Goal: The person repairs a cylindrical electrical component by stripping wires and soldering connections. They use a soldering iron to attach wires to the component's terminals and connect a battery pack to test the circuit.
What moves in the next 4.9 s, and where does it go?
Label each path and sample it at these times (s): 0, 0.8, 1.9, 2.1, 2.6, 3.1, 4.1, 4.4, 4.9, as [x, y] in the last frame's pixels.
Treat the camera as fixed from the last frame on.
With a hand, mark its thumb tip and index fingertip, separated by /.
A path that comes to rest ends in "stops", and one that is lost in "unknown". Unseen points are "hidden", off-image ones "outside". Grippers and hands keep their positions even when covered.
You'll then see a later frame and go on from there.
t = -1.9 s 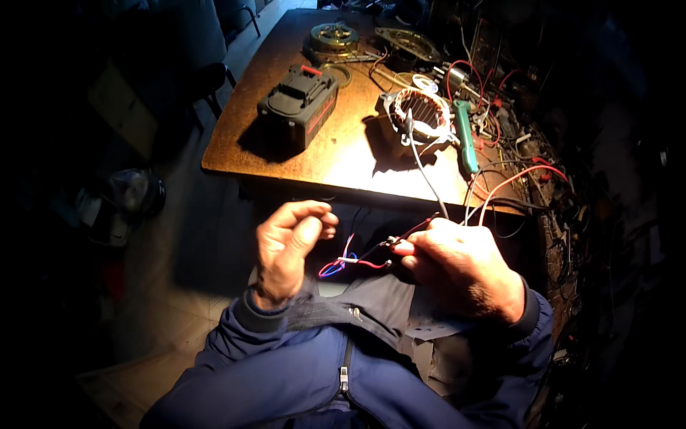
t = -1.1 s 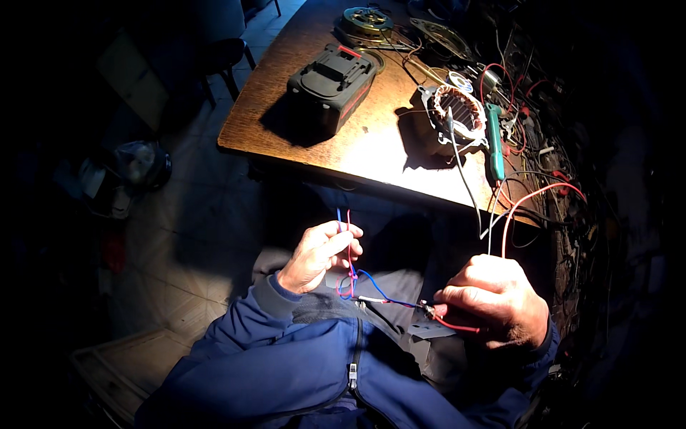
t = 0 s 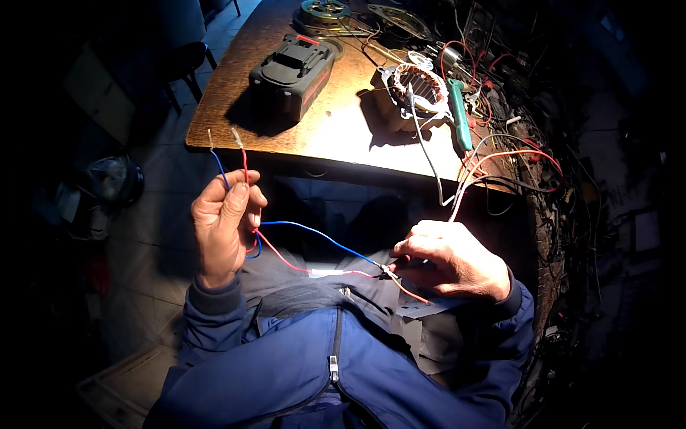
red and blue wire pair: [258, 231] [280, 263] [277, 259] [272, 261] [278, 256] [293, 233] [240, 132] [249, 176] [182, 110]
red test lead with clip: [502, 154] [504, 153] [499, 216] [506, 225] [500, 238] [515, 235] [524, 223] stops
left hand: [241, 182]/[254, 173] [262, 202]/[282, 197] [257, 197]/[279, 190] [252, 197]/[270, 191] [270, 199]/[283, 193] [291, 176]/[304, 172] [283, 125]/[287, 114] [279, 103]/[279, 101] [283, 80]/[275, 81]
right hand: [402, 274]/[398, 256] [381, 246]/[395, 239] [379, 242]/[381, 240] [374, 245]/[375, 241] [366, 246]/[370, 244] [347, 219]/[349, 204] [293, 118]/[287, 118] [326, 94]/[336, 72] [336, 62]/[332, 44]

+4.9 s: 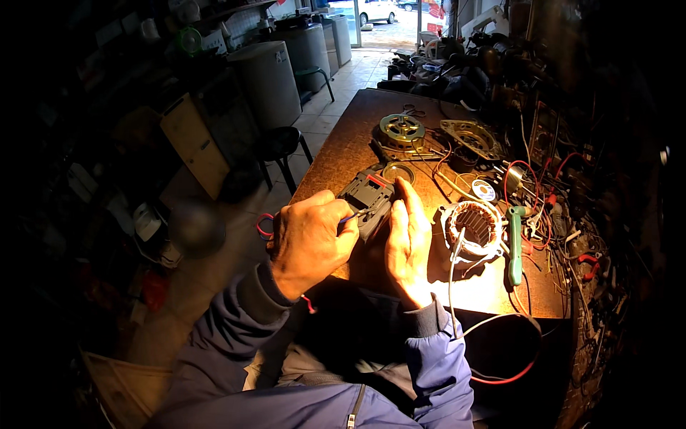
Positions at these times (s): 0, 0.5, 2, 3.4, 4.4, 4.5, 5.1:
red and blue wire pair: [266, 227] [279, 231] [288, 238] [307, 257] [313, 266] [313, 266] [318, 276]
left hand: [352, 218]/[345, 217] [365, 225]/[362, 222] [367, 216]/[363, 213] [322, 196]/[325, 189] [328, 207]/[322, 211] [329, 207]/[322, 210] [338, 206]/[329, 211]

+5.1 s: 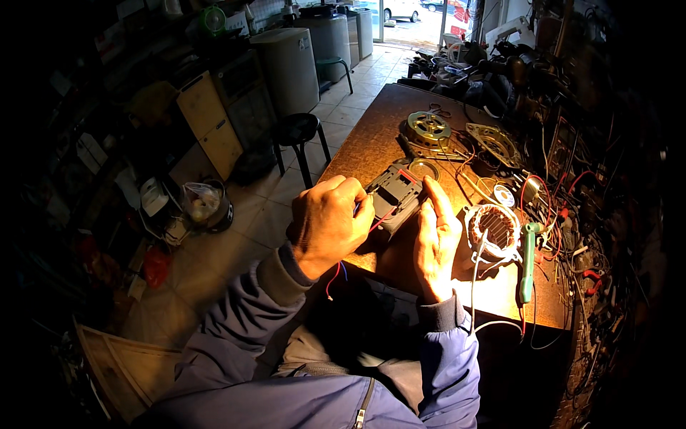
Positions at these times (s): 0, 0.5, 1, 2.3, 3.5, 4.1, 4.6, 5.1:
red and blue wire pair: [340, 265] [336, 267] [332, 264] [328, 244] stops
left hand: [367, 195]/[357, 200] [370, 192]/[363, 195] [371, 189]/[366, 188] [364, 190]/[365, 184] [373, 186]/[372, 181] [265, 236]/[271, 235] [366, 320]/[366, 322] [456, 274]/[447, 257]
right hand: [426, 204]/[427, 180] [426, 204]/[427, 181] [417, 203]/[425, 181] [413, 205]/[424, 183] [423, 198]/[429, 174] [398, 255]/[415, 222] [512, 335]/[521, 325] [523, 280]/[537, 277]

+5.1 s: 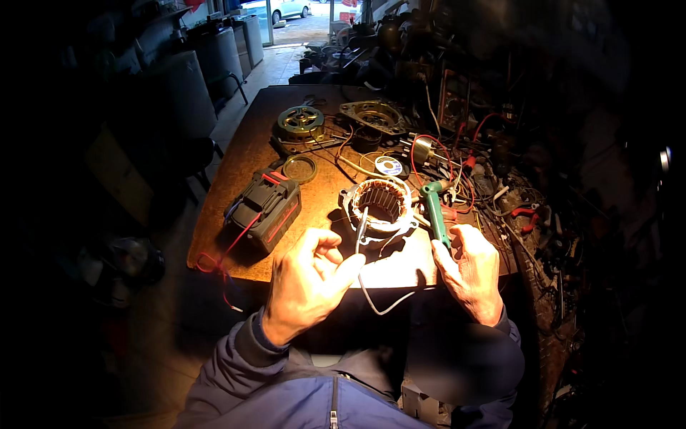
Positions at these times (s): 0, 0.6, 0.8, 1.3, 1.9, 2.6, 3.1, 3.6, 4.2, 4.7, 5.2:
green soldering tool: [436, 217] [435, 216] [435, 217] [435, 215] [438, 214] [470, 196] [469, 195] [457, 199] [440, 202] [438, 204] [437, 208]
left hand: [352, 261]/[338, 246] [354, 236]/[350, 235] [353, 235]/[351, 238] [355, 237]/[355, 238] [342, 228]/[352, 239] [352, 240]/[339, 224] [350, 230]/[349, 216] [346, 229]/[346, 220] [341, 230]/[344, 224] [345, 230]/[345, 222] [349, 233]/[347, 222]
right hand: [438, 243]/[454, 235] [428, 244]/[449, 239] [428, 244]/[449, 239] [427, 245]/[447, 238] [435, 239]/[450, 235] [459, 229]/[467, 215] [454, 228]/[463, 212] [452, 219]/[464, 209] [436, 226]/[451, 212] [434, 227]/[449, 213] [437, 227]/[444, 208]

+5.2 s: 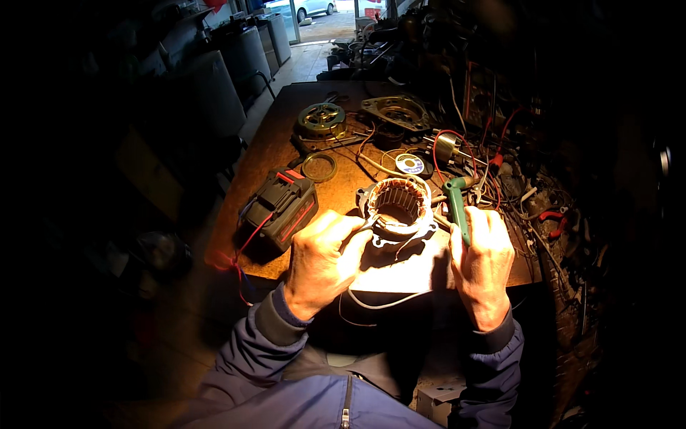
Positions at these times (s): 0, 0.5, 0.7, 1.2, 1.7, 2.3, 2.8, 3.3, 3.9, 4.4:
gray wire with alligator clip: [367, 224] [365, 229] [360, 228] [363, 234] [372, 239] [368, 240] [367, 242] [365, 246] [363, 231] [366, 233]
green soldering tool: [459, 210] [435, 187] stops
left hand: [364, 234]/[363, 223] [362, 240]/[359, 230] [359, 242]/[354, 232] [364, 244]/[358, 232] [370, 248]/[366, 233] [367, 247]/[361, 243] [366, 250]/[361, 248] [364, 253]/[359, 244] [360, 242]/[360, 233] [371, 237]/[368, 231]
right hand: [459, 230]/[466, 210] [408, 223]/[408, 210] [394, 223]/[390, 210] [392, 216]/[389, 208] [393, 212]/[391, 207] [394, 212]/[395, 210] [395, 214]/[395, 211] [393, 269]/[387, 258] [392, 236]/[385, 224] [395, 220]/[389, 210]

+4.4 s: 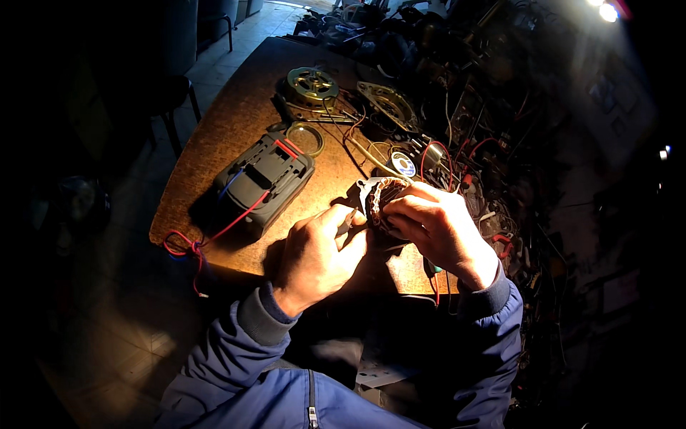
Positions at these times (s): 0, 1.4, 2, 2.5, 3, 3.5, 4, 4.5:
gray wire with alligator clip: [353, 227] [336, 298] [338, 239] [339, 247] [346, 244] [368, 275] stops
left hand: [359, 232]/[356, 225] [341, 217]/[347, 205] [338, 237]/[342, 236] [335, 257]/[333, 248] [340, 253]/[339, 242] [373, 273]/[361, 284] [365, 278]/[369, 258] [369, 280]/[374, 269]
right hand: [392, 221]/[389, 210] [407, 239]/[410, 241] [392, 238]/[389, 246] [392, 239]/[389, 245] [391, 241]/[387, 248] [376, 276]/[373, 255] [380, 273]/[378, 262] [379, 274]/[375, 263]

